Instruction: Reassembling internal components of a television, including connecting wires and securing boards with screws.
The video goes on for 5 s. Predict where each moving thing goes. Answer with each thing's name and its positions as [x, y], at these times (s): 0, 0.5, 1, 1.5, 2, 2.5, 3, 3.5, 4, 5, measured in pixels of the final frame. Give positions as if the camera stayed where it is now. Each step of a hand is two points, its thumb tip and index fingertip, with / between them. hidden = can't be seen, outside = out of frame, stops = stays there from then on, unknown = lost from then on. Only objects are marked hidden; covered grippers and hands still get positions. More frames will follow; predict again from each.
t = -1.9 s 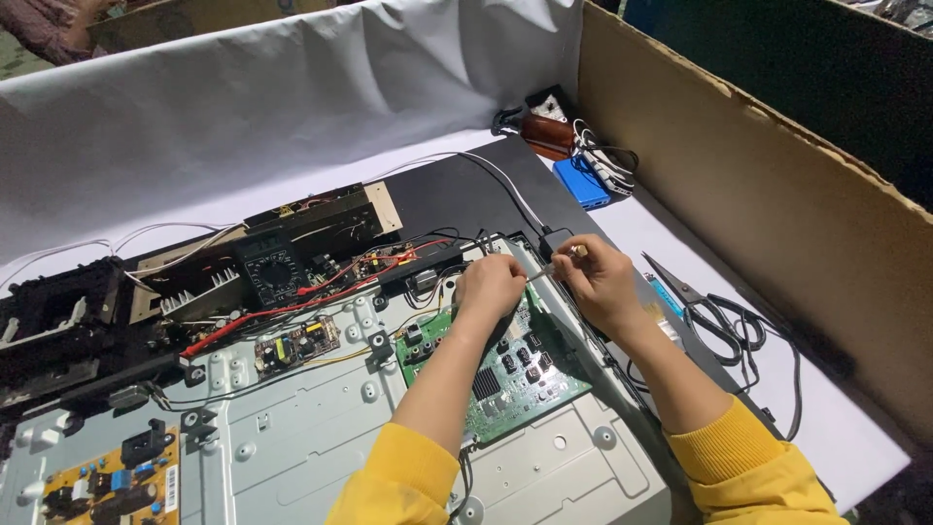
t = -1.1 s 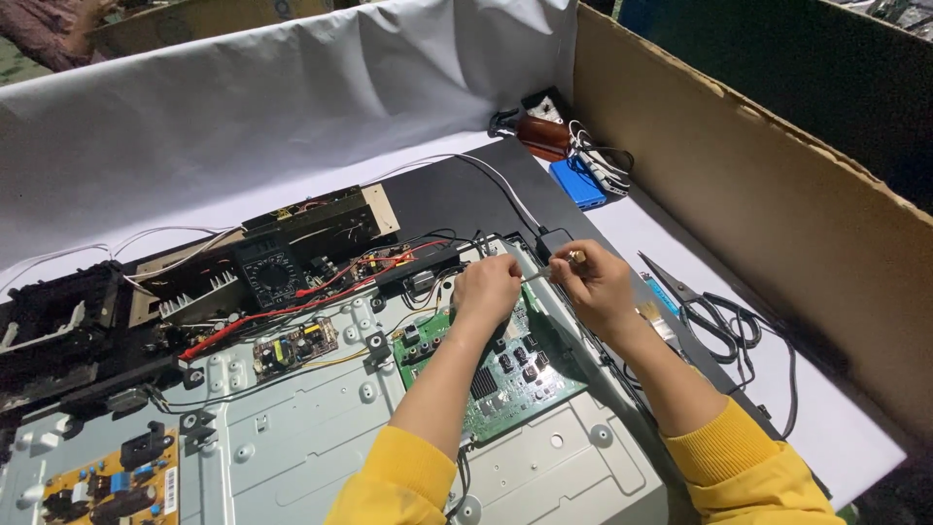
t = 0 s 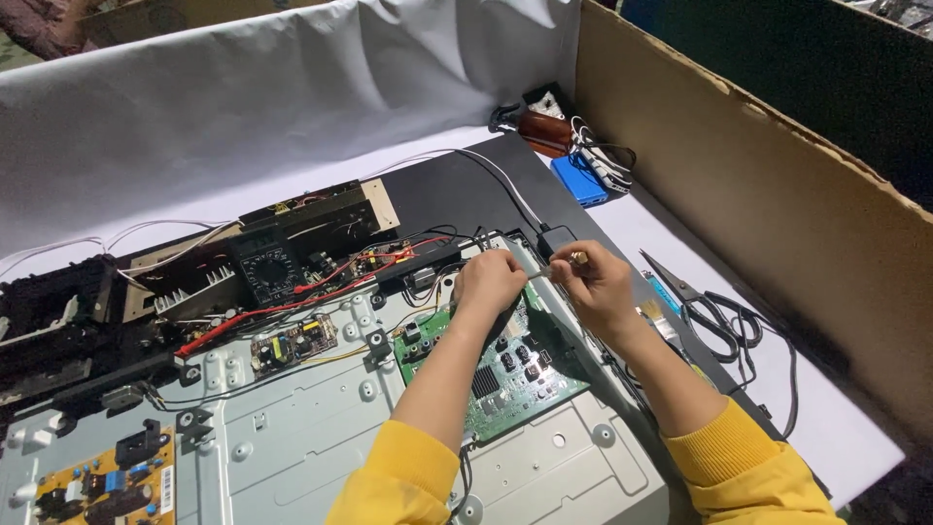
screwdriver with clear handle and brass cap: [551, 270] [553, 270] [551, 268] [577, 253] [556, 262] [551, 253] [548, 253] stops
right hand: [555, 260]/[556, 255] [559, 259]/[560, 254] [560, 255]/[560, 252] [584, 238]/[581, 235] [566, 247]/[563, 243] [564, 233]/[559, 229] [562, 232]/[556, 229] [557, 236]/[551, 234] stops

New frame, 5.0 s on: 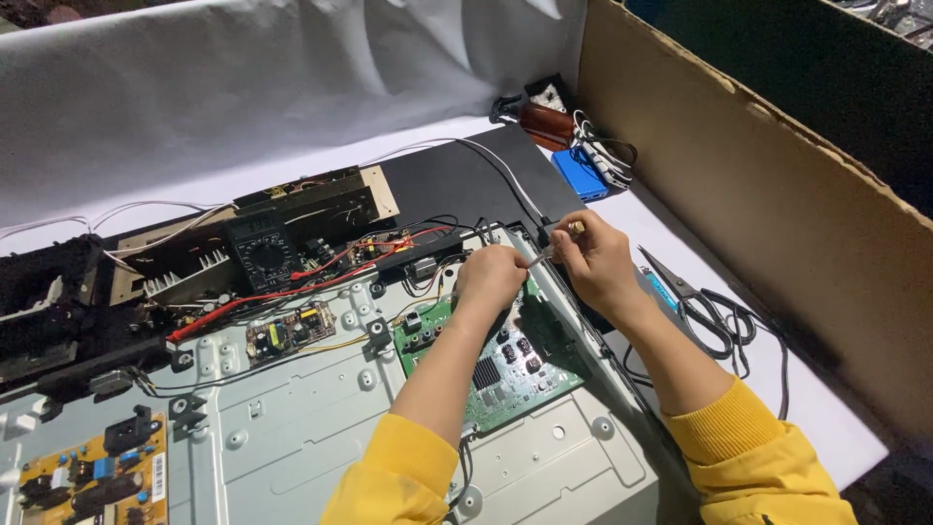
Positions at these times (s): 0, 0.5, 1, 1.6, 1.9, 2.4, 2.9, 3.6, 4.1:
screwdriver with clear handle and brass cap: [548, 251] [547, 245] [552, 244] [551, 246] [546, 242] [541, 244] [543, 241] [534, 237] [537, 236]
left hand: [517, 276]/[526, 273] [515, 272]/[524, 273] [517, 272]/[525, 271] [519, 276]/[526, 273] [517, 274]/[522, 268] [514, 271]/[523, 266] [516, 274]/[526, 274] [518, 278]/[523, 270] [532, 264]/[529, 260]
right hand: [559, 230]/[555, 228] [555, 226]/[550, 224] [560, 226]/[555, 225] [559, 228]/[553, 225] [546, 226]/[542, 229] [544, 229]/[537, 230] [546, 226]/[539, 229] [529, 220]/[532, 226] [526, 221]/[543, 228]

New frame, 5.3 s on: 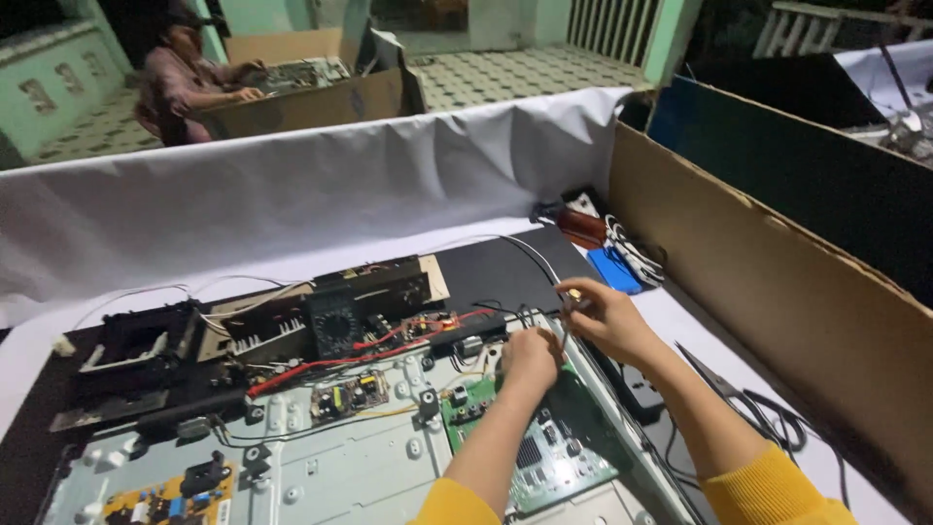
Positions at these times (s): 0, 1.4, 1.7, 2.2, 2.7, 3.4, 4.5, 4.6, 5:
right hand: [573, 319]/[556, 290] [580, 317]/[569, 293] [580, 306]/[586, 301] [589, 311]/[575, 300] [580, 300]/[594, 305] [587, 308]/[582, 298] [584, 303]/[583, 296] [587, 301]/[591, 295] [580, 301]/[590, 295]

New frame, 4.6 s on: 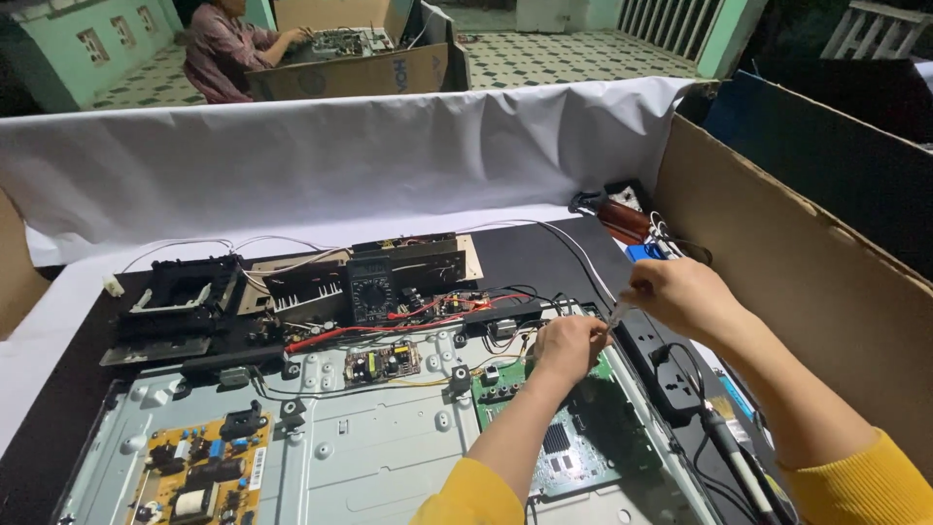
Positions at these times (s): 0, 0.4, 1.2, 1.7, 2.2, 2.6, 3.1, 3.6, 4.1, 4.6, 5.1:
screwdriver with clear handle and brass cap: [615, 318] [614, 314] [616, 315] [617, 310] [617, 310] [618, 299] [616, 303] [604, 301] [600, 301] [595, 316] [591, 330]
left hand: [604, 338]/[606, 336] [602, 338]/[605, 336] [602, 338]/[606, 339] [597, 341]/[602, 340] [607, 339]/[603, 327] [627, 315]/[605, 310] [627, 320]/[611, 300] [626, 319]/[615, 300] [602, 318]/[586, 304] [596, 331]/[578, 291] [563, 378]/[550, 329]
right hand: [630, 291]/[633, 285] [622, 290]/[632, 286] [620, 295]/[622, 286] [626, 310]/[615, 274] [619, 292]/[634, 290] [615, 285]/[638, 288] [624, 283]/[626, 277] [610, 287]/[616, 285] [598, 288]/[600, 288] [597, 298]/[594, 295] [596, 317]/[601, 311]

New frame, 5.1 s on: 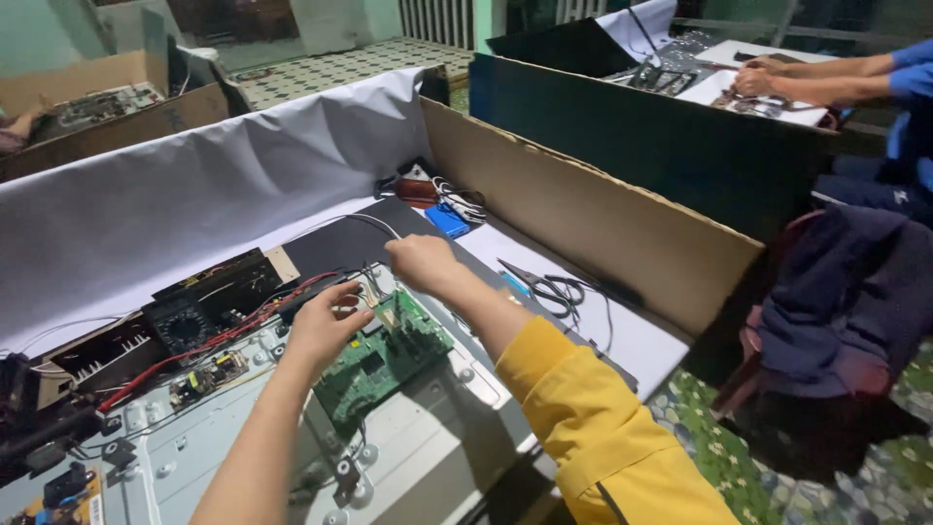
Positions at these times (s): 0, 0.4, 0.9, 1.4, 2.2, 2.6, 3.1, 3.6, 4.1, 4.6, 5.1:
screwdriver with clear handle and brass cap: [397, 277] [403, 270] [427, 221] [384, 264] [404, 256] [399, 255] [303, 306] [299, 309] [308, 305] [294, 305] [296, 302]
left hand: [372, 317]/[356, 286] [372, 351]/[362, 312] [300, 345]/[294, 317] [316, 332]/[316, 310] [308, 354]/[311, 333] [298, 359]/[296, 339] [295, 368]/[287, 347] [281, 378]/[277, 359] [282, 379]/[276, 361] [289, 381]/[281, 349] [288, 379]/[278, 350]
right hand: [396, 266]/[399, 260] [399, 267]/[402, 256] [408, 234]/[417, 239] [371, 275]/[372, 272] [389, 269]/[397, 274] [373, 269]/[378, 271] [281, 316]/[299, 316] [291, 321]/[307, 323] [293, 316]/[307, 312] [284, 320]/[293, 319] [284, 316]/[296, 312]

